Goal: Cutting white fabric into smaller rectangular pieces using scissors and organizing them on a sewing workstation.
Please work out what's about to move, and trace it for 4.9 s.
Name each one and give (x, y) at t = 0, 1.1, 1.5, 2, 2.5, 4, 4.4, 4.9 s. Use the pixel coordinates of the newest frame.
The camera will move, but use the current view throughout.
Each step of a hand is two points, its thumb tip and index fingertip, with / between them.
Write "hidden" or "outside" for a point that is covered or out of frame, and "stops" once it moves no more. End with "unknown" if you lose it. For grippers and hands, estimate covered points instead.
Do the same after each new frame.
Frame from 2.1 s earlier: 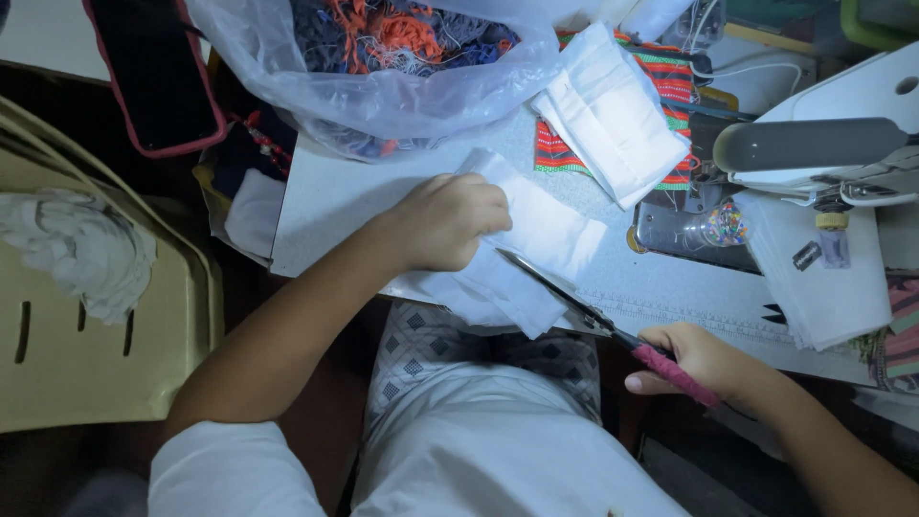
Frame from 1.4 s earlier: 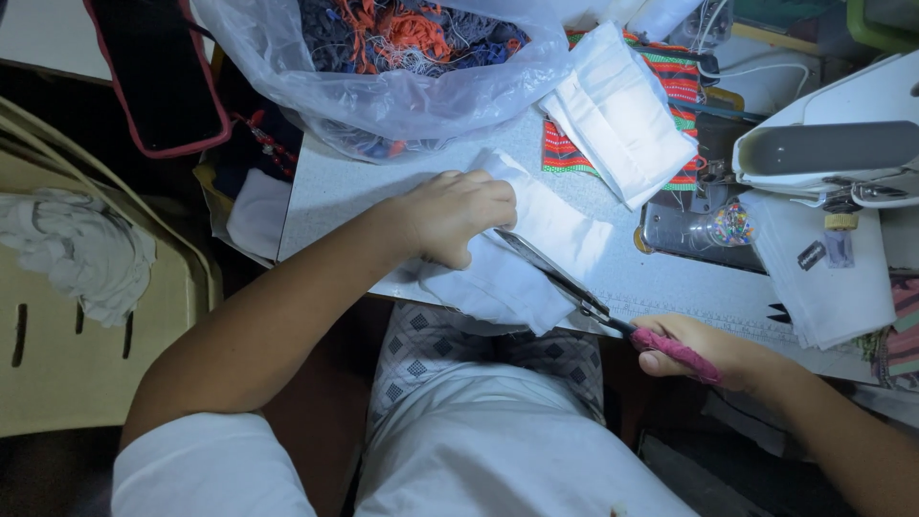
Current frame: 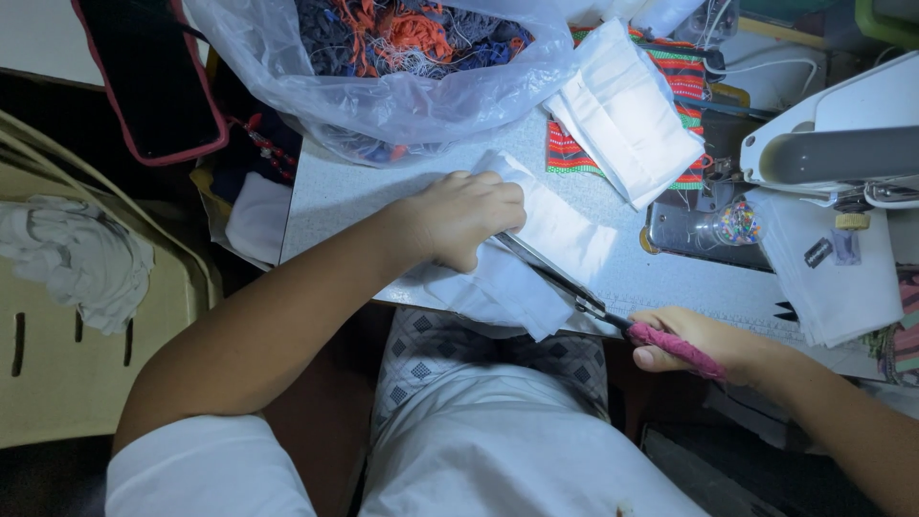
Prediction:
large scissors with pink-wrapped handle: (606, 314) (605, 314) (579, 305) (569, 304) (566, 296) (543, 272) (531, 270) (632, 330)
rectangular layered white fabric: (556, 227) (557, 225) (556, 227) (557, 228) (543, 224) (529, 220) (535, 222) (534, 214)
irregular white fabric scrap: (503, 292) (502, 290) (501, 290) (502, 292) (487, 288) (474, 287) stops
left hand: (463, 243)/(502, 239) (460, 242)/(502, 237) (463, 250)/(503, 234) (463, 251)/(502, 235) (449, 236)/(473, 208) (439, 246)/(462, 208) (442, 248)/(462, 208) (432, 260)/(479, 201)
right hand: (631, 358)/(661, 349) (617, 363)/(654, 355) (589, 352)/(623, 344) (587, 356)/(621, 350) (584, 357)/(620, 350) (556, 333)/(589, 324) (540, 320)/(575, 316) (654, 408)/(696, 397)

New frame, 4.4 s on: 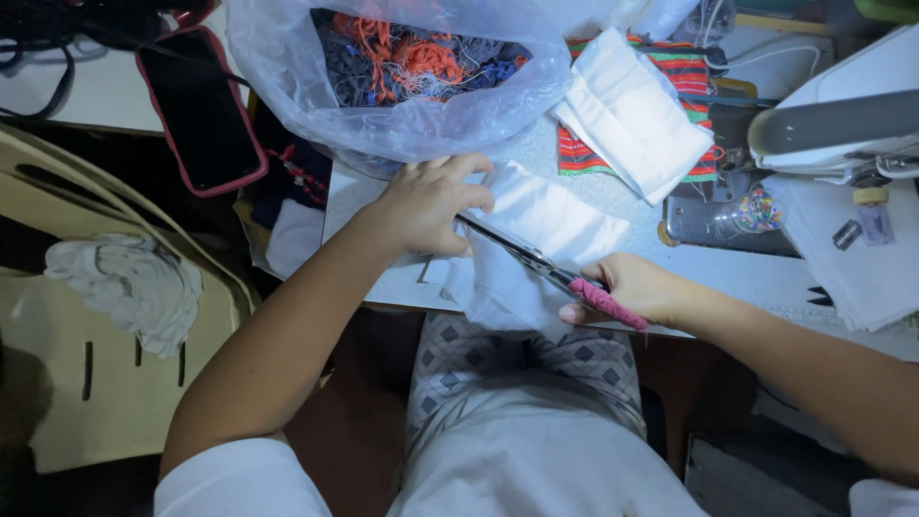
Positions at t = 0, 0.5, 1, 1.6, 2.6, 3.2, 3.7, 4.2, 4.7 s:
large scissors with pink-wrapped handle: (554, 274) (661, 328) (604, 221) (562, 223) (612, 242) stops
irregular white fabric scrap: (500, 289) (503, 288) (449, 298) (303, 451) (439, 348) (455, 339) (470, 380) (481, 397) (483, 363)
left hand: (466, 253)/(483, 215) (457, 265)/(498, 207) (399, 275)/(401, 261) (256, 437)/(248, 413) (402, 360)/(407, 356) (460, 402)/(427, 356) (525, 418)/(485, 337) (476, 445)/(467, 434) (488, 397)/(488, 374)
right hand: (564, 318)/(599, 312) (688, 401)/(731, 388) (626, 302)/(678, 286) (567, 359)/(562, 279) (476, 352)/(475, 341) (474, 335)/(470, 304) (487, 394)/(476, 382) (505, 396)/(503, 392) (494, 360)/(494, 360)

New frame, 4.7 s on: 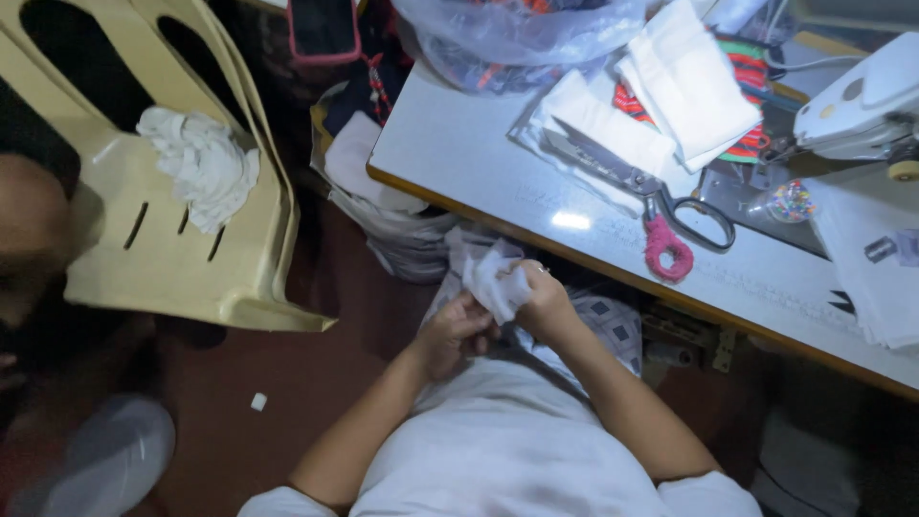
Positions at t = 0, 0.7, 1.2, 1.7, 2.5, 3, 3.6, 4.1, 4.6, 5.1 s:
irregular white fabric scrap: (497, 283) (450, 252) hidden hidden hidden hidden hidden hidden hidden hidden
left hand: (492, 318)/(497, 301) (439, 241)/(442, 235) (433, 213)/(434, 201) (434, 233)/(430, 217) (457, 240)/(462, 238) (440, 222)/(444, 211) (441, 242)/(449, 236) (469, 240)/(459, 244) (484, 238)/(472, 216) (503, 302)/(475, 299)
right hand: (508, 280)/(509, 277) (499, 287)/(496, 273) (505, 288)/(502, 279) (500, 276)/(504, 266) (444, 255)/(441, 242) (409, 257)/(404, 244) (437, 244)/(425, 221) (438, 269)/(433, 249) (485, 278)/(485, 274) (643, 214)/(666, 193)

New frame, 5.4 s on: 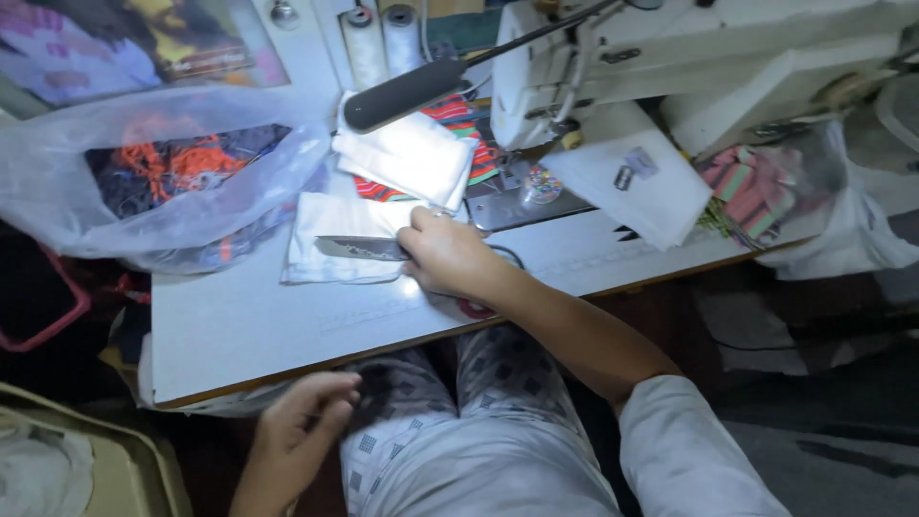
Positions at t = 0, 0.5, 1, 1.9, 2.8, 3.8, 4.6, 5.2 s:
large scissors with pink-wrapped handle: (416, 253) (426, 266) (473, 270) (795, 187) (776, 200) stops
pink striped fabric: (750, 187) (750, 187) (750, 187) (750, 187) (768, 159) (734, 187) (732, 186) (736, 181)
left hand: (346, 404)/(357, 384) (327, 240)/(291, 223) (326, 249)/(296, 228) (330, 252)/(298, 233) (333, 249)/(298, 227) (328, 250)/(289, 229) (330, 248)/(297, 228) (323, 240)/(292, 227)
right hand: (403, 270)/(413, 247) (414, 279)/(409, 246) (472, 281)/(463, 244) (801, 184)/(805, 188) (702, 170)/(697, 153) (779, 187)/(772, 188) (732, 179)/(729, 163) (612, 160)/(612, 147)

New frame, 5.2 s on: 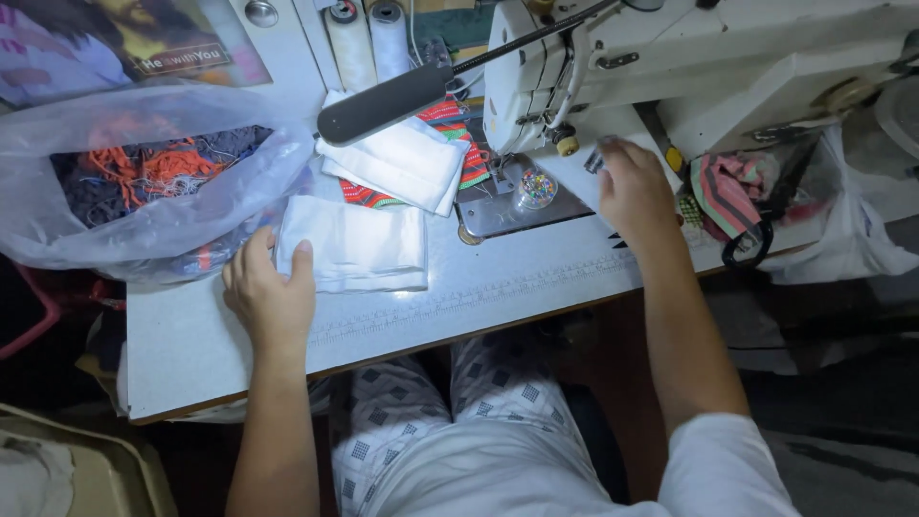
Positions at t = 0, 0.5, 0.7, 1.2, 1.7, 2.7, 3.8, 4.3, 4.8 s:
small paper blade wrapper: (609, 146) (612, 151) (569, 199) (431, 213) (428, 217) (426, 222) (414, 221) (424, 202) (426, 215)
razor blade: (593, 161) (593, 161) (593, 161) (593, 161) (593, 161) (593, 161) (604, 156) (614, 142) (429, 204)
left hand: (302, 247)/(269, 232) (302, 250)/(269, 235) (373, 266)/(362, 249) (430, 228)/(437, 198) (419, 216)/(438, 196) (422, 216)/(438, 207) (413, 215)/(400, 218) (396, 219)/(413, 202) (412, 224)/(427, 214)
right hand: (602, 165)/(601, 151) (626, 157)/(626, 156) (593, 201)/(591, 203) (468, 220)/(446, 218) (444, 225)/(437, 209) (434, 246)/(429, 221) (609, 164)/(619, 147) (614, 142)/(626, 135) (445, 206)/(453, 204)

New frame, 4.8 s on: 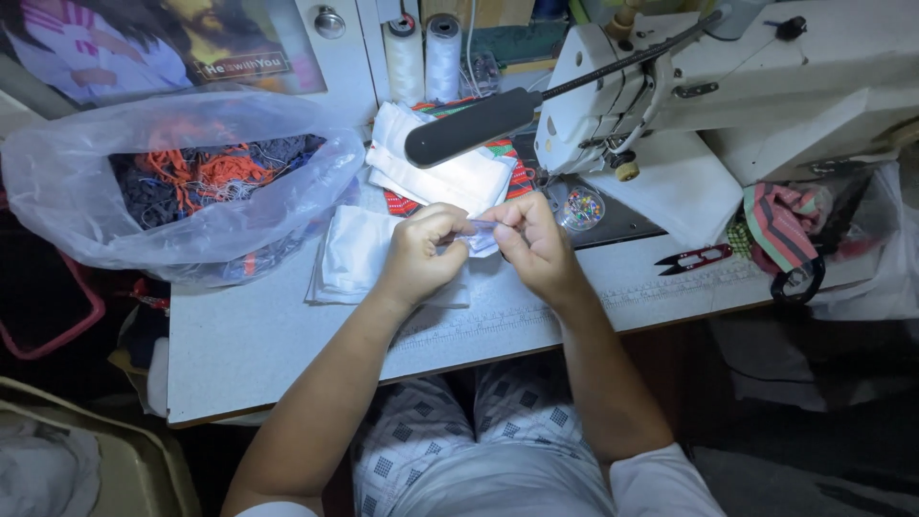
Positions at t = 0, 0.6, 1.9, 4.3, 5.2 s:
rectangular layered white fabric: (379, 258) (379, 258) (379, 258) (379, 258) (415, 271)
left hand: (458, 241)/(474, 232) (465, 243)/(464, 214) (466, 236)/(463, 230) (381, 176)/(381, 176) (384, 272)/(379, 247)
right hand: (497, 226)/(504, 225) (499, 222)/(507, 223) (490, 230)/(496, 204) unknown

